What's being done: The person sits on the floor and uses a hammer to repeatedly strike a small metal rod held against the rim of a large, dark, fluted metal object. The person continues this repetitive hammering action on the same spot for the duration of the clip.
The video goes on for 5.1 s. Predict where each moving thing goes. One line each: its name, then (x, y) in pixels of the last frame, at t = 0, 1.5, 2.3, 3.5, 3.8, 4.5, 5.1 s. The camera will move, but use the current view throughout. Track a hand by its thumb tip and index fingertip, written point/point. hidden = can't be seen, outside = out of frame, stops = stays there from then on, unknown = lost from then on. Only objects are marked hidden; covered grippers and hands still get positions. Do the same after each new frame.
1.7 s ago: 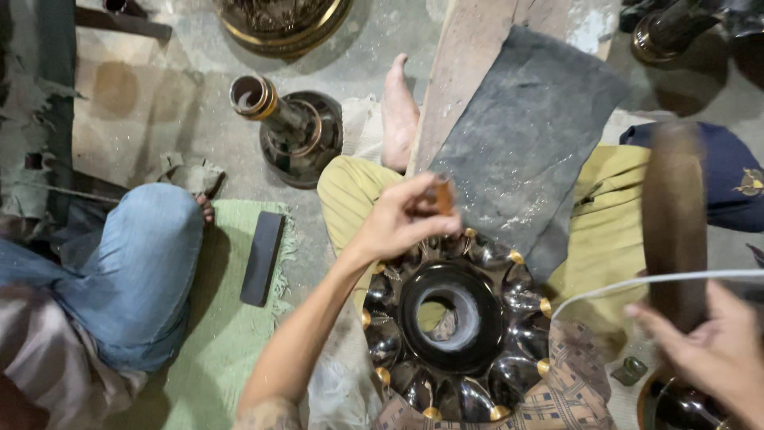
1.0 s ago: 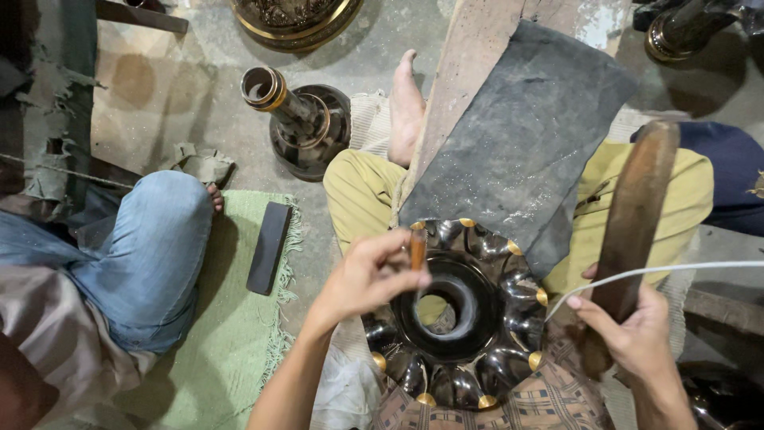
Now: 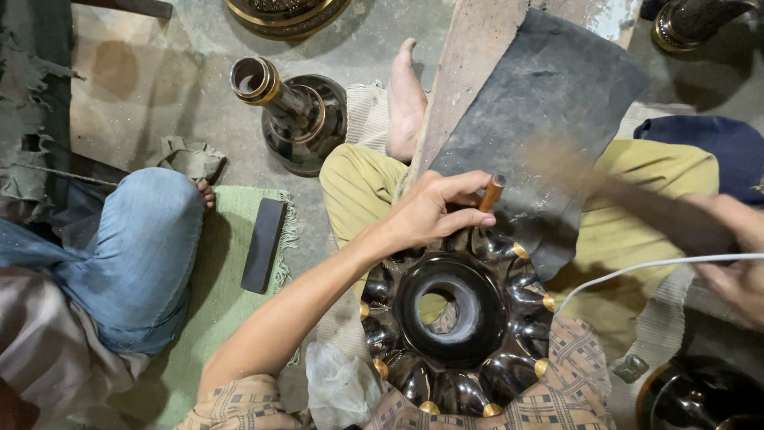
small chisel with orange handle: (491, 197) (493, 212) (493, 223) (483, 214) (485, 208) stops
flat wooden paddle mallet: (651, 209) (634, 217) (692, 225) (610, 210) (616, 199) (620, 208) (622, 203)
left hand: (491, 221)/(498, 189) (493, 234)/(493, 210) (488, 244)/(494, 223) (491, 229)/(488, 201) (491, 229)/(479, 206) stops
right hand: (684, 254)/(680, 215) (700, 253)/(685, 223) (694, 273)/(683, 245) (678, 237)/(669, 206) (683, 236)/(674, 206) stops

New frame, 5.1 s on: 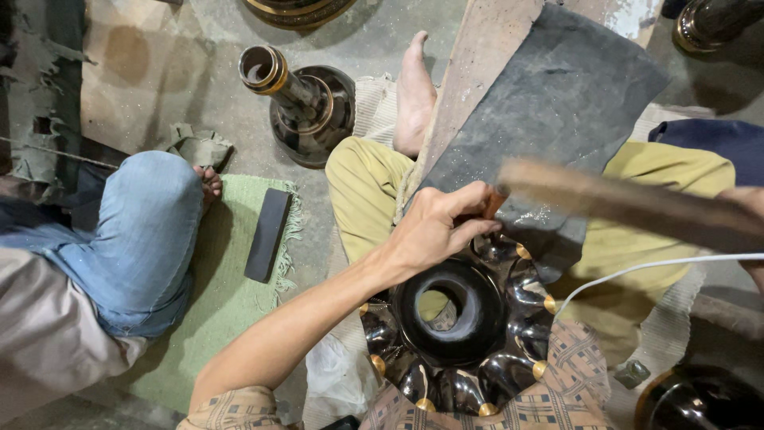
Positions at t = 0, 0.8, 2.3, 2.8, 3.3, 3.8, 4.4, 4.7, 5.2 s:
small chisel with orange handle: (493, 204) (498, 207) (501, 212) (502, 219) (491, 191) (504, 202) (514, 213) stops
flat wooden paddle mallet: (633, 205) (671, 185) (679, 197) (677, 206) (667, 223) (652, 225) (698, 270) (699, 258) (665, 248)
left hand: (498, 226)/(488, 207) (497, 228)/(488, 209) (499, 236)/(500, 213) (493, 240)/(494, 219) (493, 219)/(500, 184) (497, 223)/(515, 181) (502, 230)/(529, 195) (501, 230)/(526, 189) (500, 233)/(523, 195)
right hand: (696, 241)/(685, 216) (695, 240)/(685, 219) (714, 261)/(703, 225) (717, 279)/(703, 230) (682, 277)/(702, 235) (662, 281)/(683, 239) (694, 308)/(712, 245) (706, 305)/(715, 254) (700, 300)/(700, 257)

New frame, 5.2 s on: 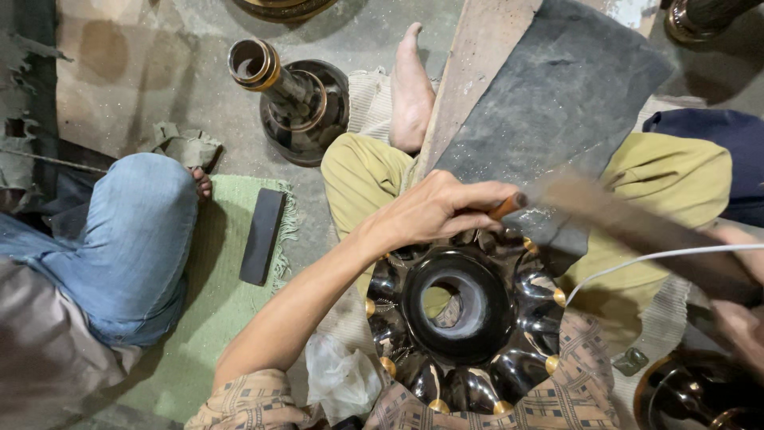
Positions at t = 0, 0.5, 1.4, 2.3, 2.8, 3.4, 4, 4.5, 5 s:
small chisel with orange handle: (505, 207) (503, 214) (504, 208) (504, 213) (500, 214) (435, 184) (401, 263) (469, 188) (479, 182)
flat wooden paddle mallet: (654, 236) (633, 239) (721, 207) (656, 238) (650, 245) (648, 231) (664, 195) (671, 200) (608, 197)
left hand: (497, 227)/(519, 188) (499, 231)/(522, 201) (494, 231)/(513, 198) (496, 234)/(516, 199) (493, 235)/(512, 202) (449, 210)/(453, 177) (408, 300)/(410, 265) (475, 211)/(476, 174) (483, 210)/(489, 168)
right hand: (689, 286)/(688, 244) (688, 280)/(686, 246) (702, 283)/(687, 253) (699, 288)/(690, 259) (693, 299)/(685, 267) (641, 290)/(659, 268) (596, 259)/(616, 238) (603, 258)/(625, 241) (644, 249)/(651, 210)

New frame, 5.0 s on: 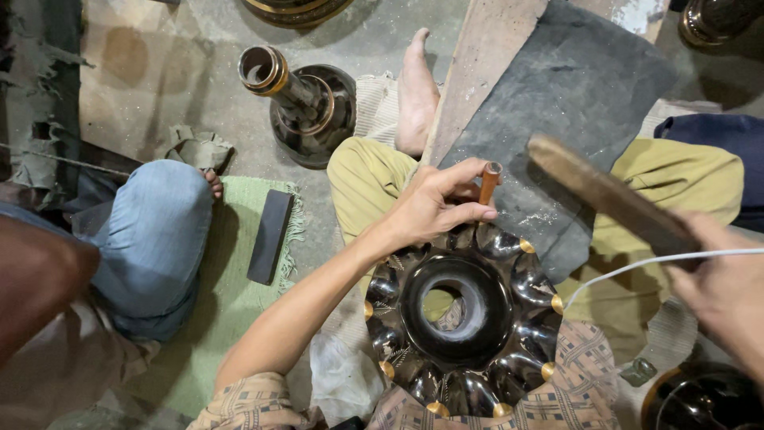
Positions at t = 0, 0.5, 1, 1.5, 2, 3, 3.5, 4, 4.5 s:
small chisel with orange handle: (487, 186) (496, 191) (502, 202) (504, 202) (505, 205) (504, 222) (503, 224) (498, 196) (501, 203)
flat wooden paddle mallet: (621, 203) (638, 190) (730, 173) (725, 134) (732, 171) (665, 224) (656, 233) (634, 225) (647, 201)
left hand: (490, 214)/(497, 172) (497, 218)/(501, 185) (499, 226)/(511, 188) (503, 225)/(510, 190) (503, 229)/(514, 196) (497, 243)/(507, 218) (497, 247)/(503, 221) (501, 220)/(500, 185) (504, 227)/(493, 207)
right hand: (659, 257)/(667, 217) (700, 223)/(698, 195) (702, 240)/(700, 205) (703, 242)/(698, 205) (700, 271)/(693, 231) (701, 296)/(690, 249) (723, 314)/(707, 262) (703, 277)/(691, 232) (693, 245)/(685, 211)

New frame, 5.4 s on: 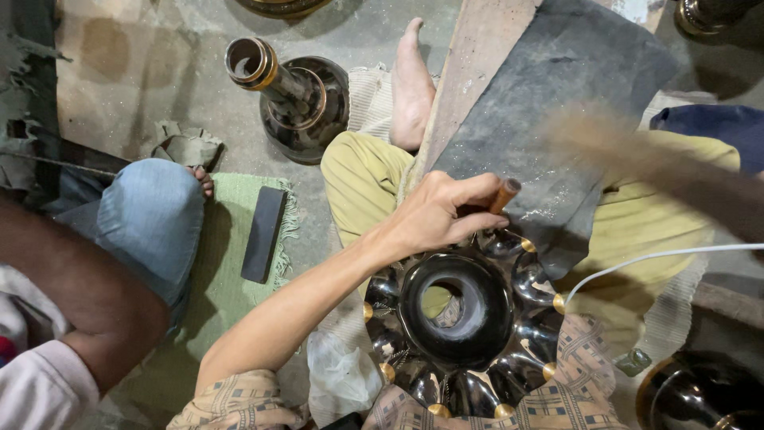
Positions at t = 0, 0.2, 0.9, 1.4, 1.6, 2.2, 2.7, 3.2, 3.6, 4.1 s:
flat wooden paddle mallet: (668, 173) (670, 178) (636, 211) (701, 159) (668, 188) (707, 167) (685, 188) (673, 201) (638, 230) (641, 234)
left hand: (503, 223)/(496, 200) (504, 226)/(489, 206) (504, 226)/(494, 204) (507, 223)/(487, 205) (504, 227)/(496, 206) (506, 227)/(499, 206) (501, 232)/(494, 211) (503, 235)/(499, 213) (499, 236)/(495, 214) (499, 237)/(503, 216)
right hand: (688, 235)/(679, 204) (689, 244)/(680, 214) (693, 244)/(684, 216) (694, 244)/(686, 219) (694, 239)/(685, 215) (693, 250)/(683, 226) (691, 254)/(681, 234) (696, 261)/(685, 241) (695, 262)/(686, 244) (695, 276)/(685, 252)

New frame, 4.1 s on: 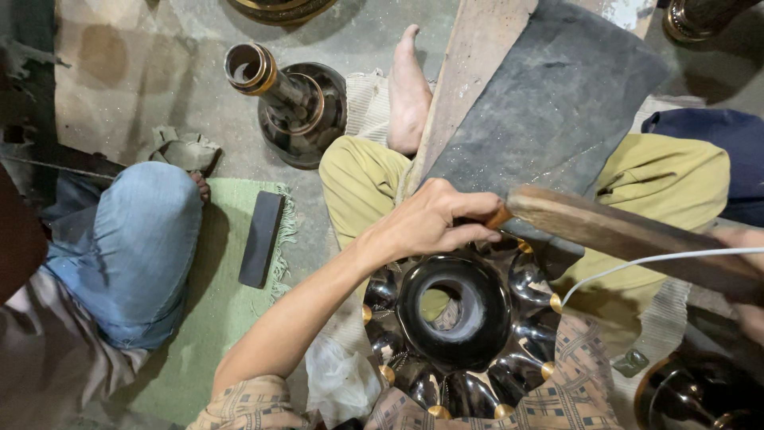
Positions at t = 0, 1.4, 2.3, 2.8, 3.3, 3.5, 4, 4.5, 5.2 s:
small chisel with orange handle: (498, 217) (511, 206) (510, 209) (509, 210) (505, 212) (506, 209) (504, 210) (501, 212) (502, 224)
flat wooden paddle mallet: (635, 236) (740, 210) (650, 235) (671, 227) (707, 230) (651, 226) (657, 228) (675, 240) (653, 241)
left hand: (496, 240)/(499, 219) (499, 227)/(524, 191) (499, 230)/(523, 197) (497, 230)/(522, 196) (494, 233)/(517, 199) (497, 233)/(516, 199) (495, 233)/(514, 201) (493, 236)/(513, 203) (494, 245)/(513, 215)
right hand: (689, 277)/(679, 254) (697, 278)/(689, 241) (706, 283)/(706, 239) (709, 295)/(702, 244) (702, 294)/(697, 245) (707, 293)/(702, 244) (705, 294)/(697, 249) (695, 290)/(688, 248) (697, 298)/(691, 249)

